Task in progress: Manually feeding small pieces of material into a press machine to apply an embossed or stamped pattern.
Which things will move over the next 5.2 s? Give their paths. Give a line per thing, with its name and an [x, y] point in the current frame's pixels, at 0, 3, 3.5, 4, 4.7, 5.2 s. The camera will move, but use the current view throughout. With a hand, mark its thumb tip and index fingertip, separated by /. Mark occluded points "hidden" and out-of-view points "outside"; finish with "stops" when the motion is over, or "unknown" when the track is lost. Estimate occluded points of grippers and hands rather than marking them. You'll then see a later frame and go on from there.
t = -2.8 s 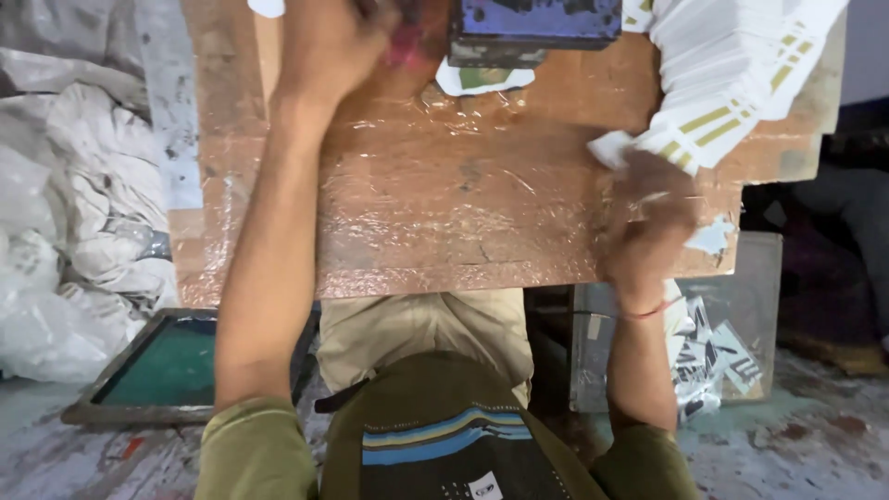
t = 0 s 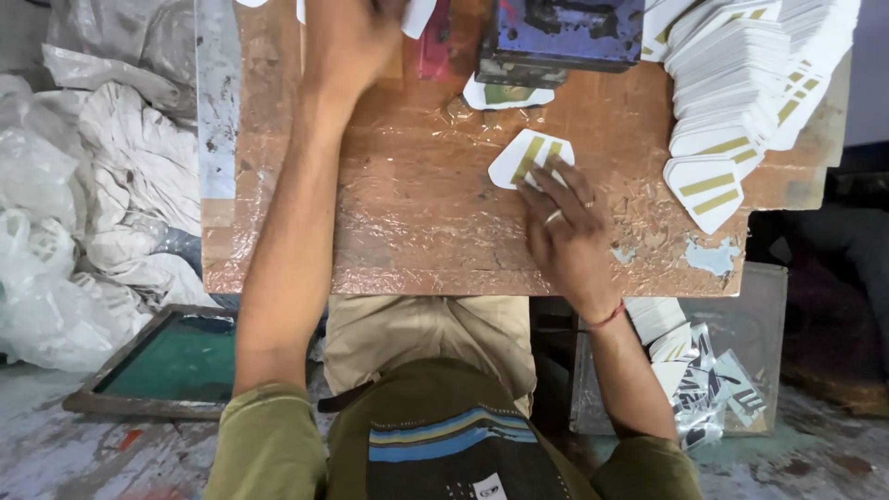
white piece with gold stripes and plain back: [704, 190] [704, 190] [704, 190] [649, 177] [485, 207] [482, 204]
white piece with gold stripes: [531, 160] [511, 89] stops
right hand: [533, 208]/[522, 189] [475, 194]/[486, 119] [554, 219]/[575, 169] [654, 192]/[656, 177] [488, 190]/[489, 164] [483, 192]/[492, 156]

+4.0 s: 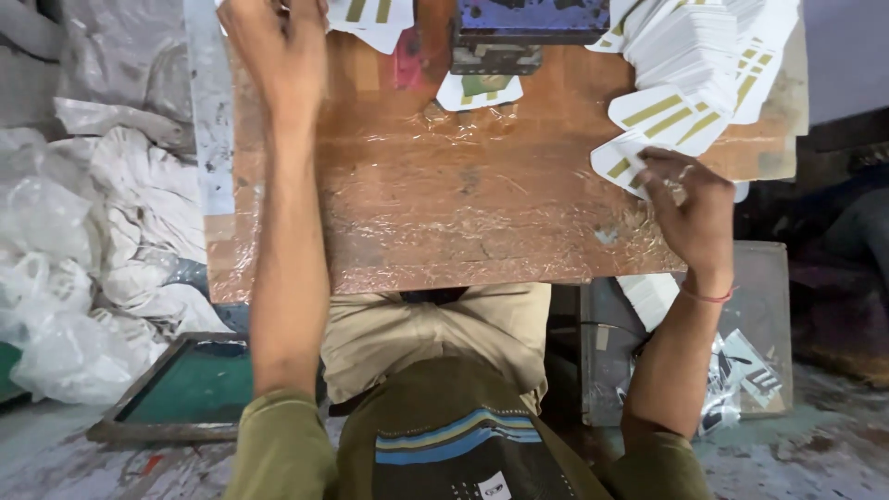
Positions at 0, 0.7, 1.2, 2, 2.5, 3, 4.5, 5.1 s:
white piece with gold stripes and plain back: [625, 161] [457, 197] [452, 197] [451, 193] [437, 190] [440, 186] [454, 203] [459, 202]
right hand: [640, 177]/[641, 162] [473, 187]/[472, 161] [469, 188]/[475, 153] [479, 186]/[479, 169] [446, 210]/[433, 188] [446, 237]/[447, 193] [477, 235]/[481, 218] [477, 268]/[480, 266]

